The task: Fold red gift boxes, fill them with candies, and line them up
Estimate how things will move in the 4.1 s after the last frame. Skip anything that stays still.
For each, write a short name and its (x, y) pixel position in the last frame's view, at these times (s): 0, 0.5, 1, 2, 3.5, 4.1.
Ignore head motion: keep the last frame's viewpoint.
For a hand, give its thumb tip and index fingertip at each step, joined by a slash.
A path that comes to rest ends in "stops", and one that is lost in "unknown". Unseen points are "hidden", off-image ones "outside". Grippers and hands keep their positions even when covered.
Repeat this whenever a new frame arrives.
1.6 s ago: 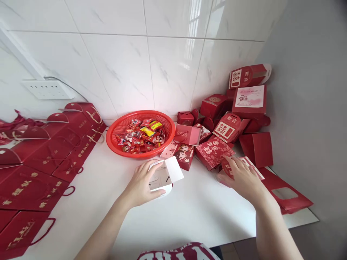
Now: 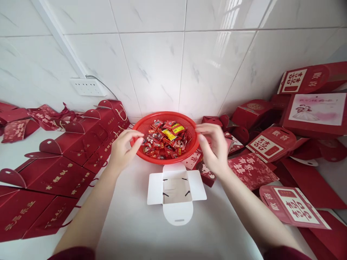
left hand: (142, 141)/(144, 138) (150, 137)/(151, 137) (150, 137)/(150, 138) (171, 141)/(174, 143) (176, 152)/(175, 149) (173, 146)/(174, 146)
right hand: (198, 137)/(194, 132) (176, 134)/(177, 131) unknown

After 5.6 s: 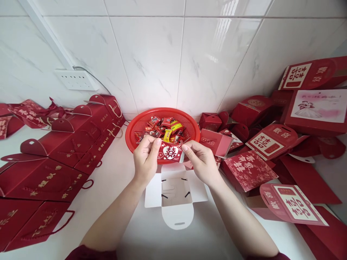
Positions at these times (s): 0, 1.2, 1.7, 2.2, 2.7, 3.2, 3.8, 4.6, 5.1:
small red gift box with white interior: (176, 192) (176, 192) (178, 193) (181, 197) (181, 193) (179, 192) (180, 192) (181, 195) (182, 195)
red snack packet with white ends: (170, 152) (178, 163) (181, 167) (176, 193) (180, 142) hidden hidden hidden hidden
dark red candy packet: hidden hidden hidden hidden hidden hidden hidden (179, 170) (179, 200)
left hand: (160, 139)/(159, 149) (173, 150)/(175, 148) (176, 202)/(175, 165) (180, 215)/(177, 172) (181, 215)/(179, 180) (179, 216)/(177, 184) (179, 215)/(177, 184) (181, 214)/(174, 172) (181, 212)/(173, 172)
right hand: (183, 147)/(182, 156) (179, 160)/(174, 156) (183, 166)/(180, 161) (182, 188)/(175, 189) (185, 141)/(180, 136) (159, 133)/(155, 133) (144, 141)/(147, 136) (184, 170)/(174, 163) (185, 190)/(177, 190)

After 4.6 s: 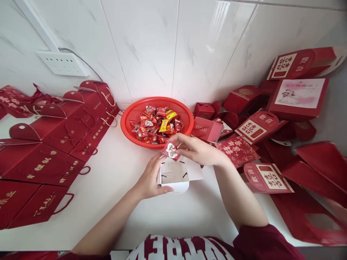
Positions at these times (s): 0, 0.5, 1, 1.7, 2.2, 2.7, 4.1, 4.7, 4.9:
dark red candy packet: (172, 151) (173, 179) stops
orange-red wrapped candy: hidden hidden hidden hidden hidden hidden (174, 127) (169, 139) (172, 143)
left hand: (174, 190)/(168, 155) (174, 189)/(167, 155) (174, 188)/(168, 156) (145, 118)/(143, 117) (147, 135)/(143, 132) (152, 124)/(147, 124) (171, 139)/(184, 134) (171, 132)/(170, 134) (171, 136)/(170, 137)
right hand: (177, 151)/(168, 145) (178, 171)/(171, 172) unknown

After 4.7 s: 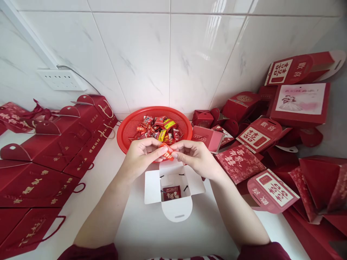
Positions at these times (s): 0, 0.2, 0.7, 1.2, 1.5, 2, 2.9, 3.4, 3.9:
orange-red wrapped candy: (167, 152) (171, 156) (165, 183) stops
red candy with round white emblem: hidden hidden hidden hidden hidden hidden (166, 140) (174, 157) (173, 176)
left hand: (168, 148)/(166, 149) (168, 152)/(167, 153) (133, 135)/(124, 126) (138, 143)/(130, 130) (138, 144)/(132, 132) (139, 142)/(134, 134) (139, 139)/(134, 135) (140, 137)/(135, 133) (139, 136)/(136, 134)
right hand: (171, 154)/(167, 151) (175, 159)/(171, 158) (171, 143)/(170, 150) (165, 136)/(155, 134) (163, 123)/(157, 123) (158, 135)/(159, 132) (164, 143)/(167, 143) (174, 158)/(173, 154) (178, 172)/(178, 172)

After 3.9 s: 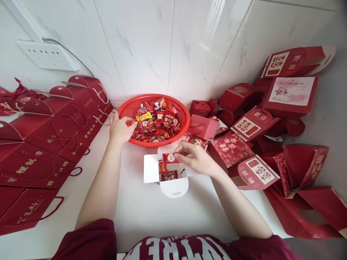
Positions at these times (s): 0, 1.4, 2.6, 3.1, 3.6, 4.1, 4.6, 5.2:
small red gift box with white interior: (172, 170) (173, 175) (169, 183) (141, 172) (138, 171) (137, 165) (109, 169) (98, 162)
left hand: (136, 122)/(132, 120) (165, 200)/(168, 171) (162, 196)/(169, 173) (136, 184)/(144, 168) (146, 175)/(136, 149) (139, 176)/(139, 156) (97, 166)/(100, 159) (91, 169)/(97, 150)
right hand: (175, 155)/(175, 155) (186, 206)/(181, 167) (178, 180)/(170, 179) (183, 179)/(176, 173) (182, 180)/(175, 175) stops

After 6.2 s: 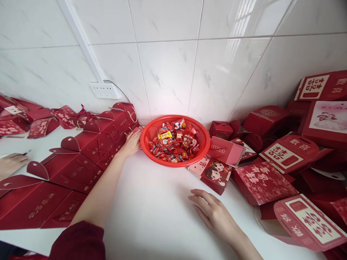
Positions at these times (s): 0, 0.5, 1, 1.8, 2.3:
small red gift box with white interior: (136, 136) (143, 121) (140, 123) (141, 121) (145, 121)
left hand: (143, 140)/(146, 132) (147, 125)/(151, 120) (147, 126)/(149, 119) (144, 128)/(144, 118) (147, 136)/(149, 127)
right hand: (199, 205)/(191, 199) (200, 201)/(191, 196) (201, 201)/(192, 196) (200, 203)/(191, 198) (212, 202)/(205, 194)

